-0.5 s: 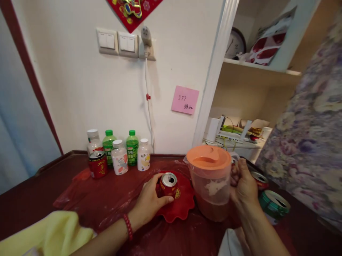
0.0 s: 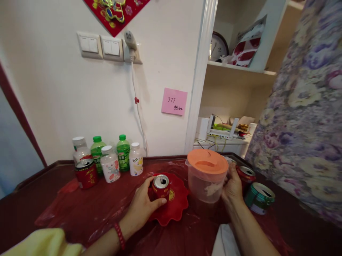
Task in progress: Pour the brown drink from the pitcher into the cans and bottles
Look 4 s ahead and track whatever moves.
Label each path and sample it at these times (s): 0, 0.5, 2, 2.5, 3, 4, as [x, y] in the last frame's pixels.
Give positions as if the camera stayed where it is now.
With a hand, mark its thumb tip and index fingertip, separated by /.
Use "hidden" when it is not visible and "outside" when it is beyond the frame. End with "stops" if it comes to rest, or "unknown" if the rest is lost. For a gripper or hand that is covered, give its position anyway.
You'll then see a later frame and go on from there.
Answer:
red can with gold lettering: [161, 188] [160, 188] [159, 186] [162, 196] [260, 235] [235, 184]
left hand: [163, 198]/[158, 178] [163, 195]/[157, 177] [134, 164]/[137, 162] [132, 161]/[134, 160] [137, 162]/[136, 162] [138, 165]/[141, 165]

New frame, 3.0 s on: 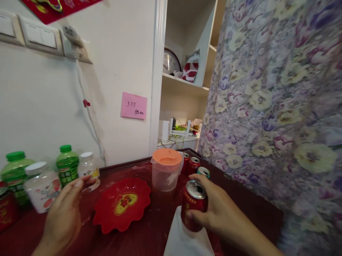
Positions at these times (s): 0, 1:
red can with gold lettering: [194, 204] [188, 174]
right hand: [191, 211]/[185, 180] [184, 180]/[186, 164]

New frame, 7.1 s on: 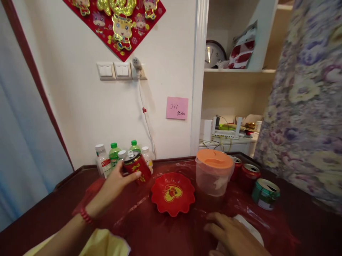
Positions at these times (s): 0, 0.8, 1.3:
red can with black rim: [137, 167] [166, 181] [166, 183]
left hand: [141, 171]/[135, 161] [168, 187]/[160, 173] [167, 187]/[161, 172]
right hand: [211, 252]/[198, 232] [235, 160]/[232, 158] [230, 158]/[219, 159]

